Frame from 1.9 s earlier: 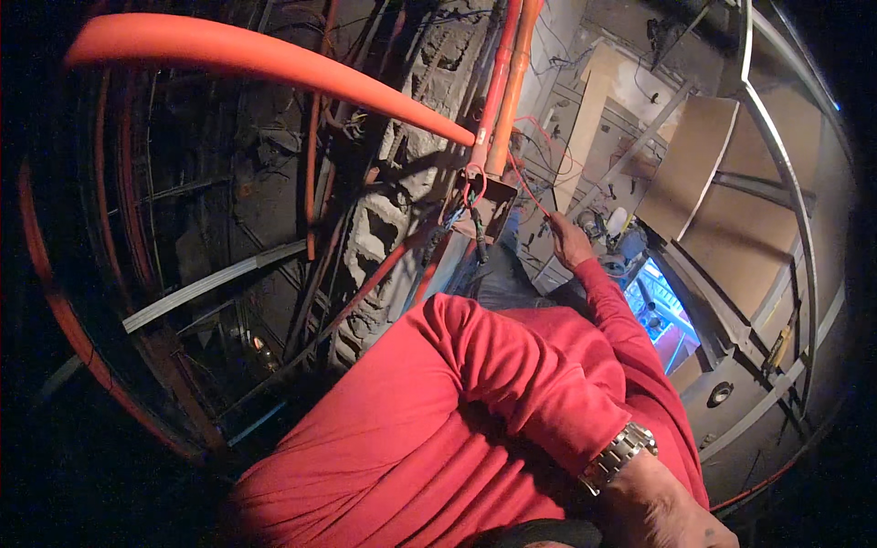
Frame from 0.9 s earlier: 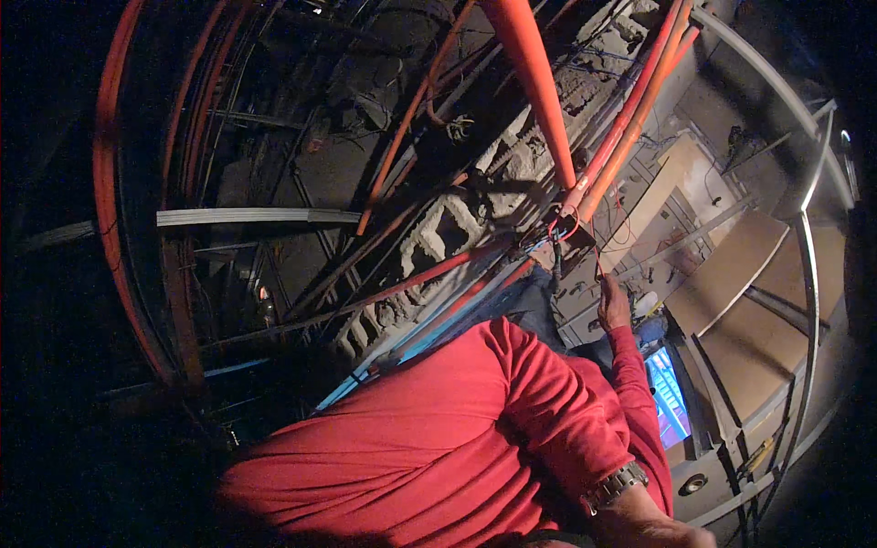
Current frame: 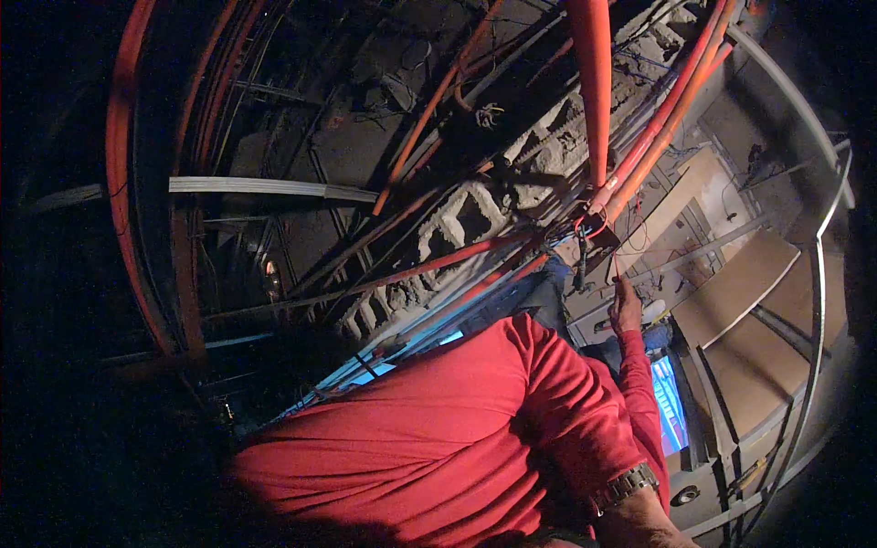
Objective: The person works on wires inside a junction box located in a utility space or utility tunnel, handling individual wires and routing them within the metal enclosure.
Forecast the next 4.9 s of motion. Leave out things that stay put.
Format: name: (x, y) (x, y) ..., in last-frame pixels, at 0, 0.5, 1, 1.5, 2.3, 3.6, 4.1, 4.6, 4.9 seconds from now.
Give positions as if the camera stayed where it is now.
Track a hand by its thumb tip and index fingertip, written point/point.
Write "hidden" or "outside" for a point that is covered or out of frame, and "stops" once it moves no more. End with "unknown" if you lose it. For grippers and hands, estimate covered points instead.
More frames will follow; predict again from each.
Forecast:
red and black wire bundle: (615, 267) (616, 269) (613, 267) (615, 269) (617, 261) (633, 249) stops
right hand: (620, 296)/(620, 277) (618, 292)/(621, 278) (618, 293)/(620, 276) (618, 293)/(620, 276) (615, 293)/(617, 279) (632, 284)/(634, 281) (636, 288)/(642, 283) (615, 278)/(621, 270) (626, 280)/(631, 276)

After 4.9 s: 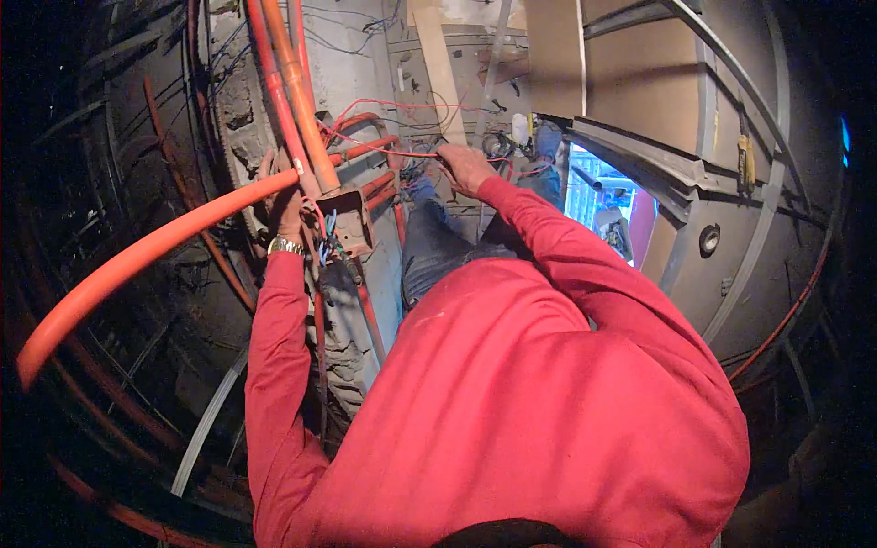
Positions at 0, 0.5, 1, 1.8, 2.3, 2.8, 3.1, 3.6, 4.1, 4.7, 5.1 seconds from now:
red and black wire bundle: (400, 153) (397, 127) stops
right hand: (441, 165)/(442, 157) (509, 126)/(505, 102) (679, 201)/(679, 176) (696, 225)/(716, 217) (696, 220)/(714, 213) (697, 220)/(715, 213) (697, 220)/(714, 213) (701, 218)/(716, 209) (699, 221)/(713, 212) (639, 197)/(647, 186) (373, 150)/(375, 117)

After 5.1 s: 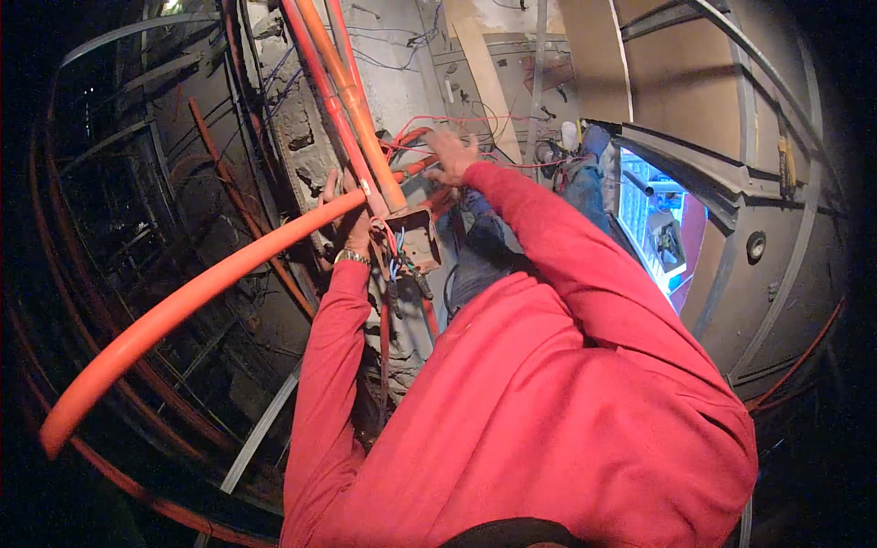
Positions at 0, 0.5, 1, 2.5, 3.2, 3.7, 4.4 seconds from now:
red and black wire bundle: (418, 149) (421, 158) (412, 164) (417, 160) (450, 173) (450, 186) (481, 165)
left hand: (368, 189)/(350, 169) (364, 189)/(348, 172) (365, 191)/(350, 174) (371, 198)/(361, 184) (371, 205)/(370, 192) (370, 216)/(371, 203) (357, 236)/(362, 226)
right hand: (431, 167)/(430, 135) (446, 167)/(438, 162) (439, 178)/(426, 168) (442, 182)/(429, 162) (495, 186)/(491, 181) (490, 219)/(491, 221) (552, 190)/(557, 190)

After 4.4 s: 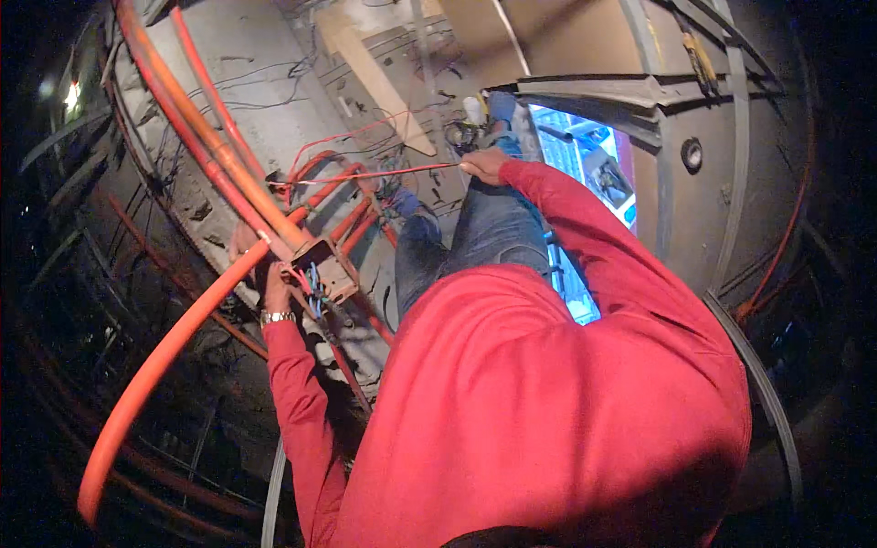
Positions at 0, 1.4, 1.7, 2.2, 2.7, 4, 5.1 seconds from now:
red and black wire bundle: (381, 173) (377, 167) (380, 165) (387, 175) (384, 177) (451, 238) (378, 216)
left hand: (289, 283)/(290, 272) (366, 354)/(366, 338) (429, 301)/(436, 276) (461, 250)/(473, 228) (461, 248)/(467, 230) (360, 221)/(382, 246) (372, 215)/(380, 202)
right hand: (459, 172)/(466, 169) (446, 164)/(449, 158) (450, 166)/(452, 158) (447, 178)/(453, 171) (452, 184)/(458, 184) (515, 224)/(517, 219) (461, 239)/(446, 226)

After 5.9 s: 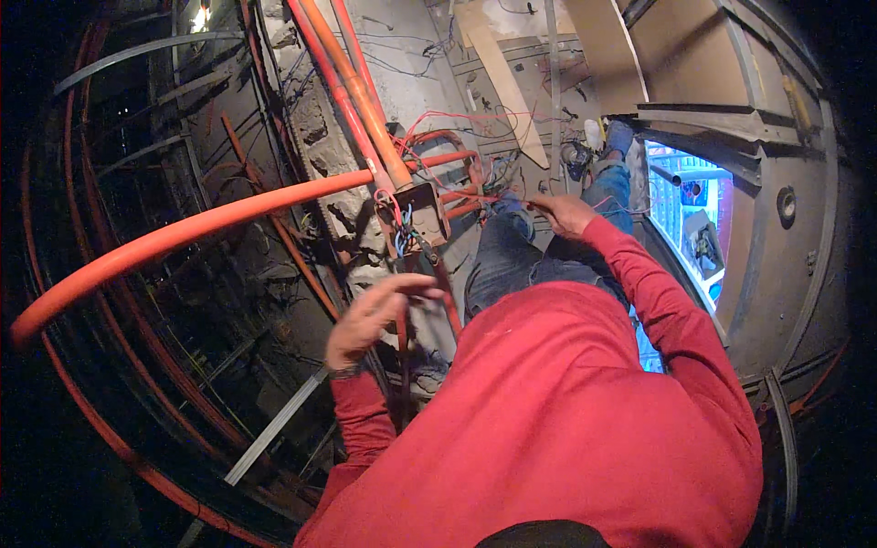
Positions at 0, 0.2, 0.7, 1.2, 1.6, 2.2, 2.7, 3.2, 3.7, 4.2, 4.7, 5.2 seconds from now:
red and black wire bundle: (473, 196) (463, 196) (460, 177) (430, 171) (427, 167) (428, 154) (431, 150) (431, 149) (445, 167) (454, 175) (460, 162) (470, 153)
left hand: (406, 297)/(428, 282) (299, 248)/(321, 237) (325, 178)/(326, 174) (337, 173)/(321, 164) (338, 173)/(320, 165) (349, 175)/(334, 175) (352, 170)/(334, 169) (360, 173)/(338, 165) (348, 169)/(330, 161) (345, 171)/(324, 162) stops
right hand: (541, 211)/(532, 203) (518, 226)/(514, 224) (509, 200)/(509, 201) (450, 188)/(455, 189) (444, 183)/(444, 189) (432, 165)/(437, 175) (430, 154)/(438, 164) (428, 154)/(434, 154) (465, 174)/(461, 169) (499, 186)/(499, 184) (499, 170)/(499, 170) (516, 182)/(517, 179)

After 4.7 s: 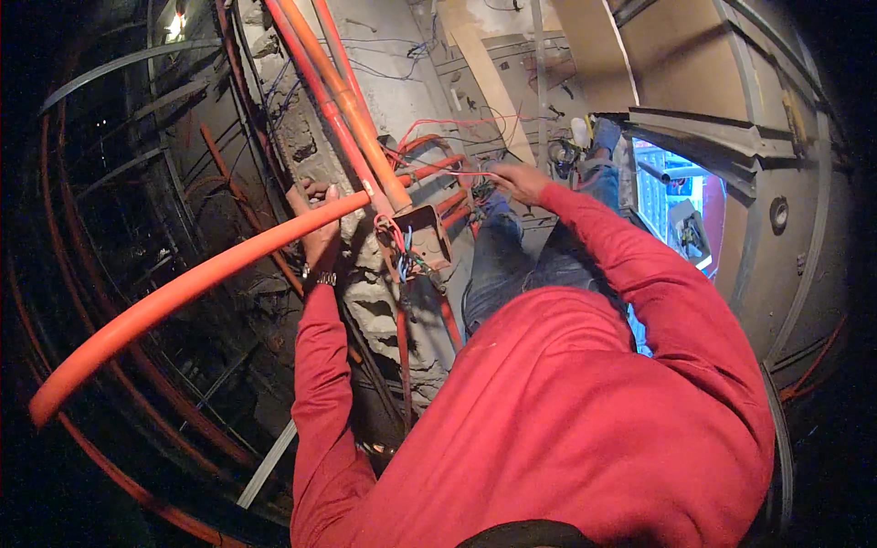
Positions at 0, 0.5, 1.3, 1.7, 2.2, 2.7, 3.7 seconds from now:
red and black wire bundle: (452, 173) (461, 161) (432, 171) (442, 194) (436, 193) (419, 169) (444, 182)
right hand: (493, 179)/(491, 179) (509, 190)/(509, 186) (479, 183)/(481, 181) (482, 212)/(481, 205) (475, 202)/(476, 194) (442, 188)/(433, 180) (463, 189)/(457, 181)

